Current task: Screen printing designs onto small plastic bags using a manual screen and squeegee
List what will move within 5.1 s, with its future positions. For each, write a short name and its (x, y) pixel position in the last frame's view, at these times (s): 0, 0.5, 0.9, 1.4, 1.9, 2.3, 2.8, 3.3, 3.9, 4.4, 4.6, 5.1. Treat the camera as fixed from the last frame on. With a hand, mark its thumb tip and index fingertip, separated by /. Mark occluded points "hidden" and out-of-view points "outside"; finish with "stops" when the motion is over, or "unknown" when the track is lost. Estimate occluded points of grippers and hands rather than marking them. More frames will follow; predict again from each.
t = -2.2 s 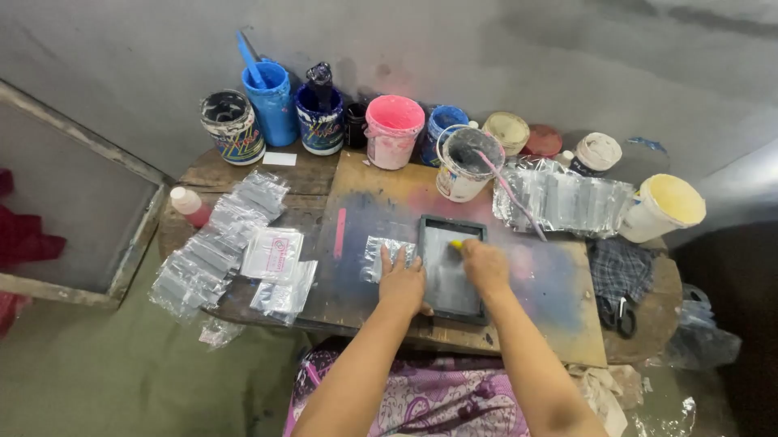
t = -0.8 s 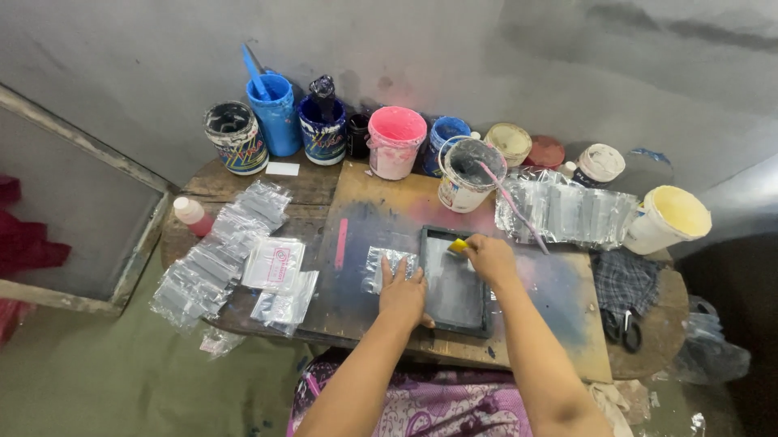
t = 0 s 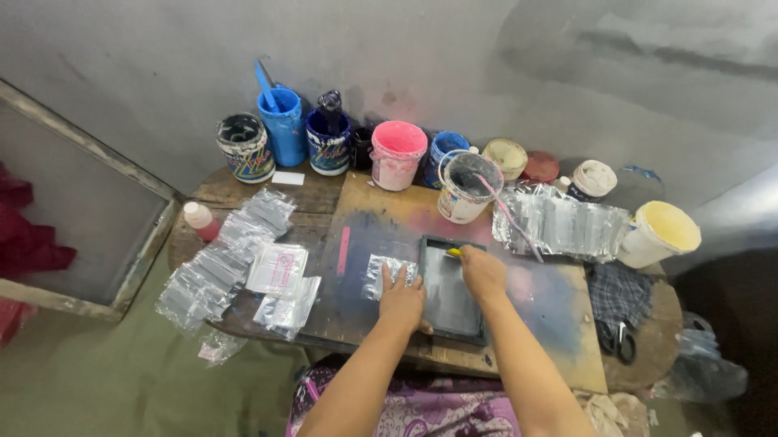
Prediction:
small yellow squeegee: (453, 252) (444, 307) (461, 266) (457, 320) (451, 277) (452, 294) (443, 280) (460, 269) (447, 312) (459, 251) (440, 261) (440, 309)
right hand: (462, 256)/(463, 255) (459, 311)/(456, 312) (474, 271)/(468, 270) (471, 325)/(467, 320) (464, 283)/(459, 284) (466, 298)/(464, 299) (459, 286)/(453, 286) (468, 274)/(467, 273) (467, 329)/(456, 315) (466, 256)/(465, 255) (450, 263)/(446, 261) (453, 312)/(450, 308)

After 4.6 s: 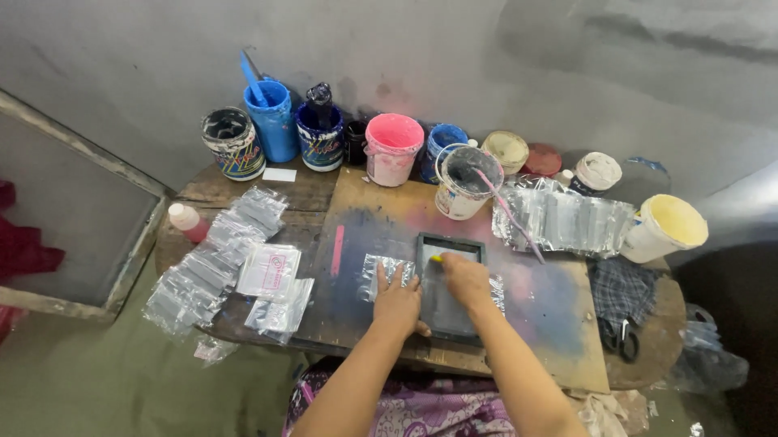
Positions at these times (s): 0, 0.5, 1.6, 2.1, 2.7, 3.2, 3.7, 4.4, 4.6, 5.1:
small yellow squeegee: (436, 259) (437, 308) (449, 306) (461, 265) (459, 307) (453, 246) (441, 299) (462, 252) (456, 279) (459, 275)
right hand: (447, 260)/(443, 258) (450, 311)/(447, 308) (462, 312)/(462, 310) (478, 266)/(468, 268) (468, 311)/(467, 311) (463, 251)/(461, 252) (458, 304)/(448, 303) (471, 255)/(469, 255) (471, 284)/(462, 284) (467, 280)/(467, 277)

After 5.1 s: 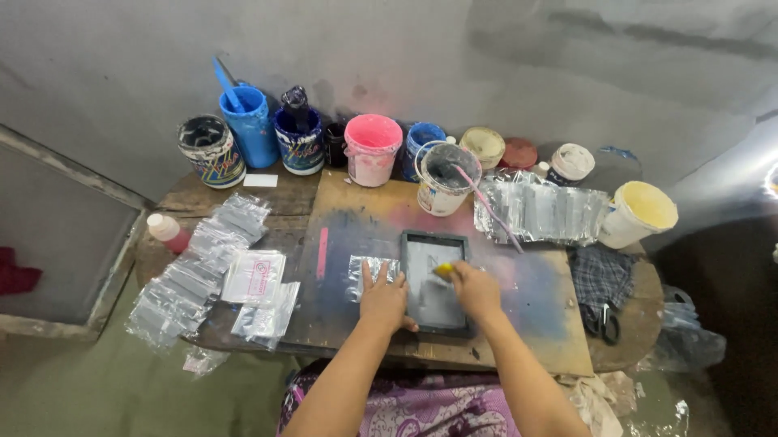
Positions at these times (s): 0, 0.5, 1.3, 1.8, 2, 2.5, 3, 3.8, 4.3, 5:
small yellow squeegee: (444, 269) (429, 254) (428, 316) (440, 320) (448, 320) (428, 313) (432, 283) (434, 250) (429, 293) (427, 252)
right hand: (452, 274)/(452, 272) (441, 256)/(438, 256) (438, 309)/(435, 313) (458, 310)/(446, 319) (467, 310)/(455, 318) (444, 305)/(435, 313) (452, 281)/(447, 285) (451, 250)/(446, 253) (450, 300)/(439, 299) (438, 252)/(432, 251)

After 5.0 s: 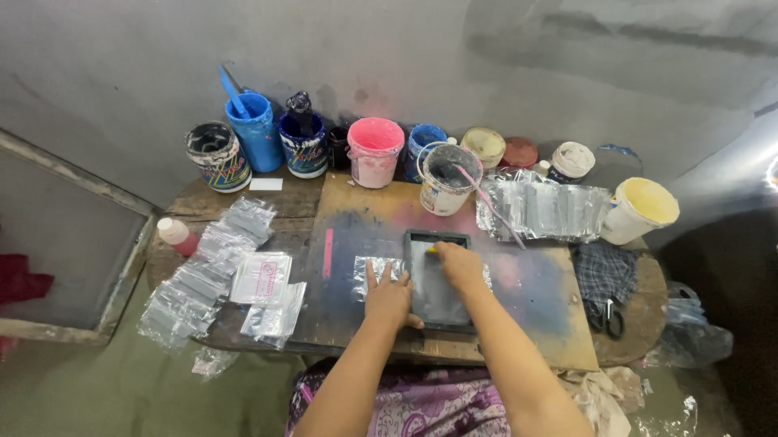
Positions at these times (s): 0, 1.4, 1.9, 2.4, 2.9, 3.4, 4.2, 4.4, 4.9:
small yellow squeegee: (432, 250) (448, 275) (448, 321) (457, 321) stops
left hand: (424, 326)/(410, 281) (423, 325)/(411, 281) (425, 326)/(405, 286) (417, 349)/(393, 298) (419, 346)/(397, 293) (421, 345)/(393, 294) stops
right hand: (442, 250)/(436, 250) (465, 276)/(455, 279) (451, 328)/(451, 323) (493, 311)/(489, 305) (475, 313)/(486, 301) (469, 314)/(480, 304) (472, 308)/(478, 303) stops

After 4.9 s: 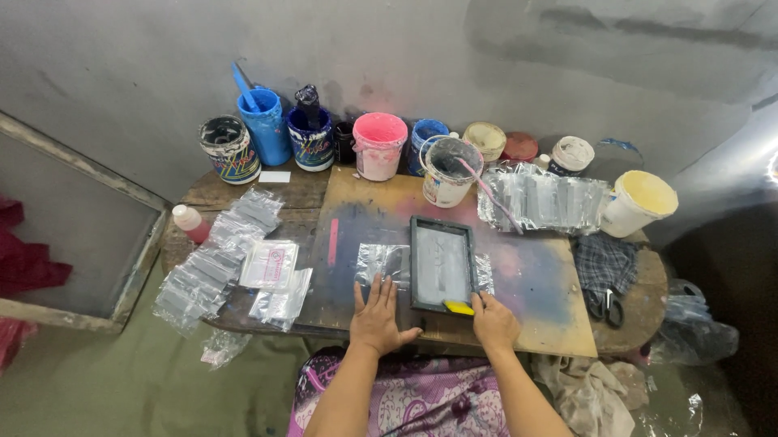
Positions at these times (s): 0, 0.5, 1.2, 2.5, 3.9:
small black printing screen: (442, 266) (448, 262) (487, 270) (448, 264) (447, 267)
strip of clear plastic bags: (387, 266) (391, 266) (386, 271) (370, 267) (370, 267)
left hand: (423, 332)/(393, 286) (422, 333)/(393, 286) (394, 324)/(361, 282) (422, 329)/(412, 291) (423, 328)/(411, 295)
right hand: (474, 295)/(479, 295) (476, 295)/(478, 296) (518, 306)/(522, 306) (482, 293)/(484, 289) (479, 294)/(482, 294)

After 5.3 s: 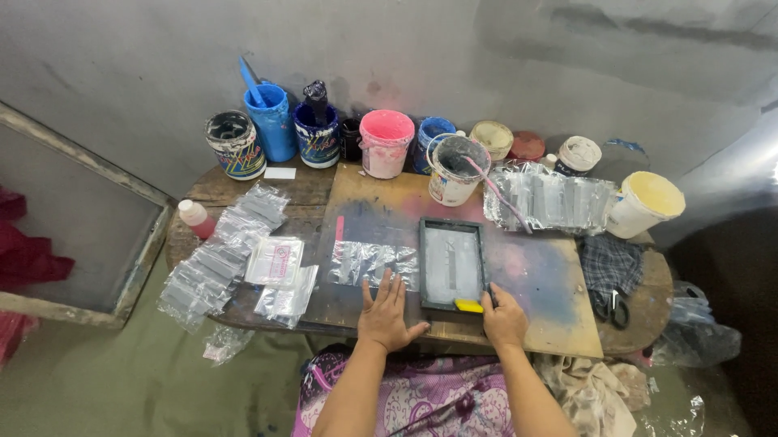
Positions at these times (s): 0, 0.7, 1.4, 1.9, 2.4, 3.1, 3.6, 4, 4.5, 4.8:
small yellow squeegee: (469, 306) (469, 306) (469, 306) (463, 295) (457, 254) (472, 292) (455, 280) (453, 253) (451, 262) (454, 294)
left hand: (430, 326)/(402, 284) (430, 325)/(402, 283) (444, 319)/(432, 292) (446, 338)/(442, 306) (432, 340)/(443, 307) stops
right hand: (485, 293)/(490, 285) (485, 294)/(491, 283) (478, 304)/(480, 296) (469, 295)/(468, 290) (464, 260)/(463, 255) (481, 290)/(474, 289) (462, 282)/(458, 275) (460, 258)/(459, 254) (469, 273)/(459, 268) (479, 306)/(465, 304)

